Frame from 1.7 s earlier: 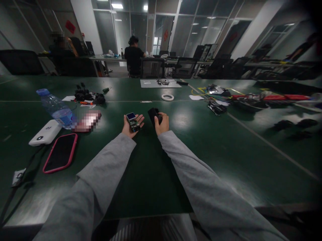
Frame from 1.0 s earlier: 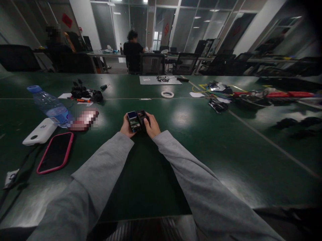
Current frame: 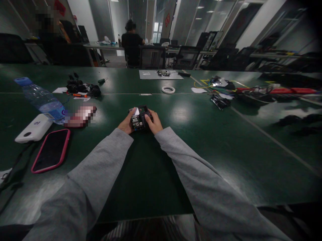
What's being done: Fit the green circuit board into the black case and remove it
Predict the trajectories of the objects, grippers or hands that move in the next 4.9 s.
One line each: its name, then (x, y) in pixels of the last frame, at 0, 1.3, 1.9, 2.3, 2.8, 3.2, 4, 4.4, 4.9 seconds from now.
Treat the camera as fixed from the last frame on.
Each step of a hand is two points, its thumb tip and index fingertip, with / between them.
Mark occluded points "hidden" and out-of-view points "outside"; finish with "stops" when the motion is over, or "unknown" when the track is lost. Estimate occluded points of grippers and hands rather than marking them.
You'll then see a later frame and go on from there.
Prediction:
left hand: (135, 108)/(143, 109) (135, 112)/(143, 110) (135, 112)/(142, 109) (136, 112)/(143, 109) (135, 111)/(143, 109) (135, 111)/(142, 109) (134, 110)/(142, 108) (134, 110)/(142, 108) (127, 105)/(143, 109)

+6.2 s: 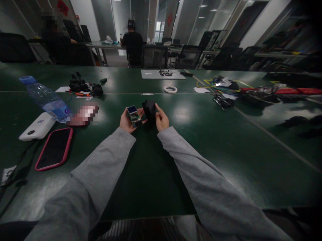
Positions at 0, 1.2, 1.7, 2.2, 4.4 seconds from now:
black case: (150, 112) hidden hidden (251, 131) (251, 131)

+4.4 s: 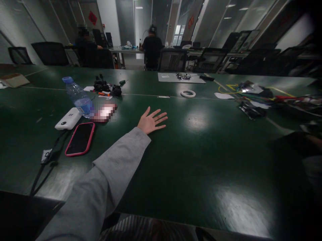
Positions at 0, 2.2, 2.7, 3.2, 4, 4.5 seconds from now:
black case: (297, 144) (297, 144) hidden hidden (159, 115) (159, 118)
left hand: (150, 107)/(161, 109) (153, 108)/(162, 111) (153, 109)/(162, 111) (153, 108)/(160, 111) (159, 118)/(157, 115) (159, 122)/(157, 116)

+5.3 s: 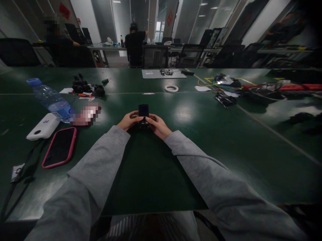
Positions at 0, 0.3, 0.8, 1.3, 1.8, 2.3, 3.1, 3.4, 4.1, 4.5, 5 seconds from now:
green circuit board with small screen: hidden hidden hidden hidden hidden (138, 113) (145, 111) (142, 112) (136, 114) (133, 115) (135, 116)
black case: (144, 114) (143, 114) (142, 114) (142, 113) (144, 112) (139, 116) (149, 112) (144, 116) (141, 118) (153, 110) (145, 113)
left hand: (142, 118)/(141, 112) (141, 117)/(140, 112) (141, 115)/(139, 111) (140, 115)/(138, 111) (140, 114)/(138, 109) (138, 108)/(144, 111) (141, 108)/(146, 108) (139, 108)/(148, 109) (131, 107)/(147, 108) (124, 108)/(137, 104) (127, 106)/(143, 107)
right hand: (147, 119)/(147, 115) (147, 118)/(147, 114) (145, 125)/(146, 114) (146, 118)/(146, 115) (145, 118)/(150, 112) (141, 123)/(141, 115) (147, 118)/(154, 109) (142, 123)/(146, 109) (138, 126)/(144, 110) (149, 119)/(158, 105) (145, 121)/(151, 106)

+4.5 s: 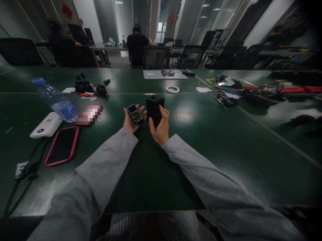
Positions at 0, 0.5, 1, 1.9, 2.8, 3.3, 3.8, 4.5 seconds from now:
black case: (155, 110) (147, 114) (146, 114) (152, 116) hidden hidden (259, 129) (259, 129)
left hand: (126, 108)/(139, 104) (129, 106)/(145, 107) (129, 106)/(144, 107) (128, 107)/(141, 105) stops
right hand: (151, 119)/(160, 105) (147, 121)/(153, 106) (147, 123)/(151, 107) (158, 115)/(156, 114) unknown

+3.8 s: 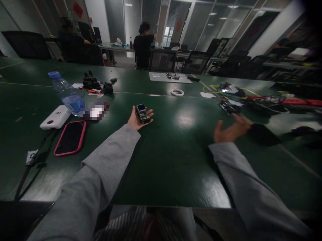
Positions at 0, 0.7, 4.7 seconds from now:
left hand: (134, 106)/(147, 107) (134, 105)/(148, 105) (148, 109)/(156, 109)
right hand: (219, 123)/(236, 116) (145, 121)/(150, 106) unknown

